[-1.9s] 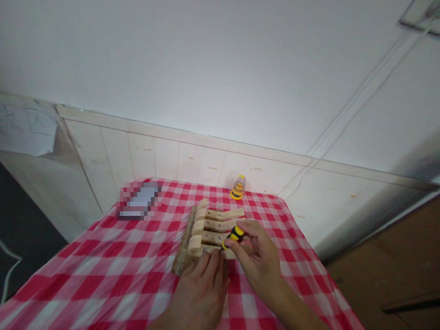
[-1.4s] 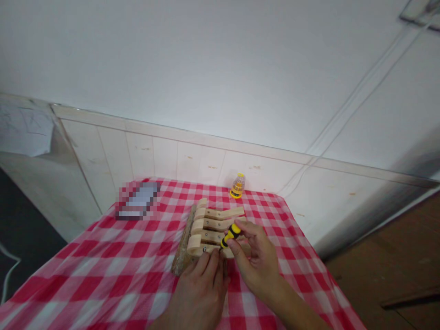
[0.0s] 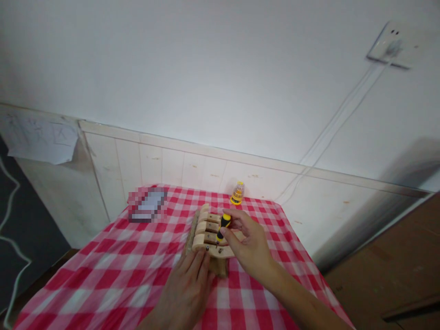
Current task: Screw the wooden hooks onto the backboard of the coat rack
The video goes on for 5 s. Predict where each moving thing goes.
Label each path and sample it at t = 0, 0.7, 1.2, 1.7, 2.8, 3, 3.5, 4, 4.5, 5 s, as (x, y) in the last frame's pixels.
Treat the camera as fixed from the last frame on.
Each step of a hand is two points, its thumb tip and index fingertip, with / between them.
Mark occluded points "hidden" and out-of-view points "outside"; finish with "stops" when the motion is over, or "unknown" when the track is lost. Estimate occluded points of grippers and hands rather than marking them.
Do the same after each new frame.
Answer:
yellow and black screwdriver: (223, 228) (215, 225) (212, 226) stops
left hand: (210, 270)/(212, 263) (207, 265)/(209, 250) stops
right hand: (224, 227)/(221, 211) (216, 227)/(217, 212) (214, 228)/(212, 212) (212, 227)/(212, 213) (210, 228)/(210, 214) (213, 229)/(211, 213) (213, 227)/(212, 217) (214, 228)/(213, 215) (216, 228)/(214, 215) (212, 227)/(210, 218)

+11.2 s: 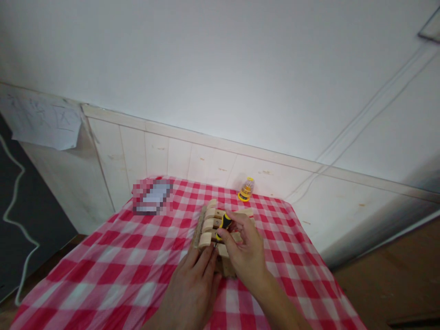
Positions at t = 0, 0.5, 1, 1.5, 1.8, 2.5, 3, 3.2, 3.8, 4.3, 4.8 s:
yellow and black screwdriver: (223, 226) (224, 229) (223, 229) (253, 217) (246, 223) (242, 232) (242, 233) (242, 231) (243, 233) stops
left hand: (215, 267)/(220, 249) (216, 266)/(221, 250) (215, 266)/(221, 249) (221, 280)/(226, 284) (229, 274)/(236, 271) (232, 271)/(235, 257) (233, 271)/(235, 255) (232, 270)/(235, 258) (230, 269)/(236, 254) (230, 268)/(237, 256) (230, 267)/(238, 259)
right hand: (223, 227)/(224, 213) (227, 232)/(224, 215) (226, 231)/(225, 217) (252, 217)/(257, 202) (247, 222)/(250, 207) (244, 233)/(245, 217) (243, 234)/(243, 220) (242, 232)/(245, 218) (244, 233)/(245, 220) (243, 230)/(253, 223) (244, 233)/(244, 218)

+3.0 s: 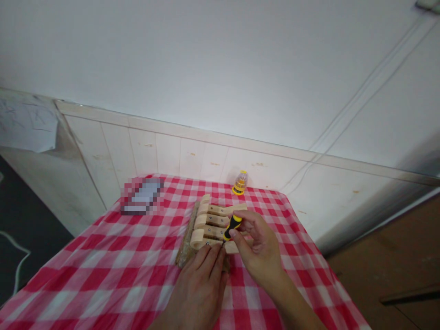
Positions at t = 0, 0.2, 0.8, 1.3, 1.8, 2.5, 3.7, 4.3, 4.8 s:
right hand: (233, 228)/(233, 214) (232, 227)/(235, 212) (234, 227)/(234, 214) (233, 224)/(243, 216) (234, 227)/(233, 212) (232, 229)/(234, 214) (231, 229)/(236, 216) (233, 230)/(236, 216) (232, 228)/(231, 213)

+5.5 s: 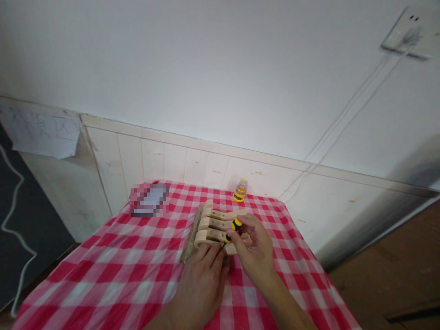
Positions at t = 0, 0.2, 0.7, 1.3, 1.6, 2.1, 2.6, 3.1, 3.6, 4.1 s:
yellow and black screwdriver: (233, 230) (233, 230) (232, 230) (233, 230) (234, 229) (233, 230) (233, 231) (234, 226) (224, 224) (217, 222)
left hand: (222, 261)/(229, 255) (223, 261)/(230, 255) (223, 261)/(230, 256) (222, 261)/(231, 253) (222, 262)/(230, 255) (222, 262)/(230, 255) (222, 262)/(230, 256) (216, 263)/(223, 260) (206, 264)/(213, 250) (204, 263)/(212, 252)
right hand: (232, 229)/(235, 217) (233, 229)/(235, 217) (234, 230)/(235, 217) (234, 229)/(236, 218) (234, 230)/(237, 217) (232, 229)/(233, 217) (231, 229)/(234, 218) (233, 225)/(236, 214) (221, 223)/(222, 211) (218, 221)/(217, 207)

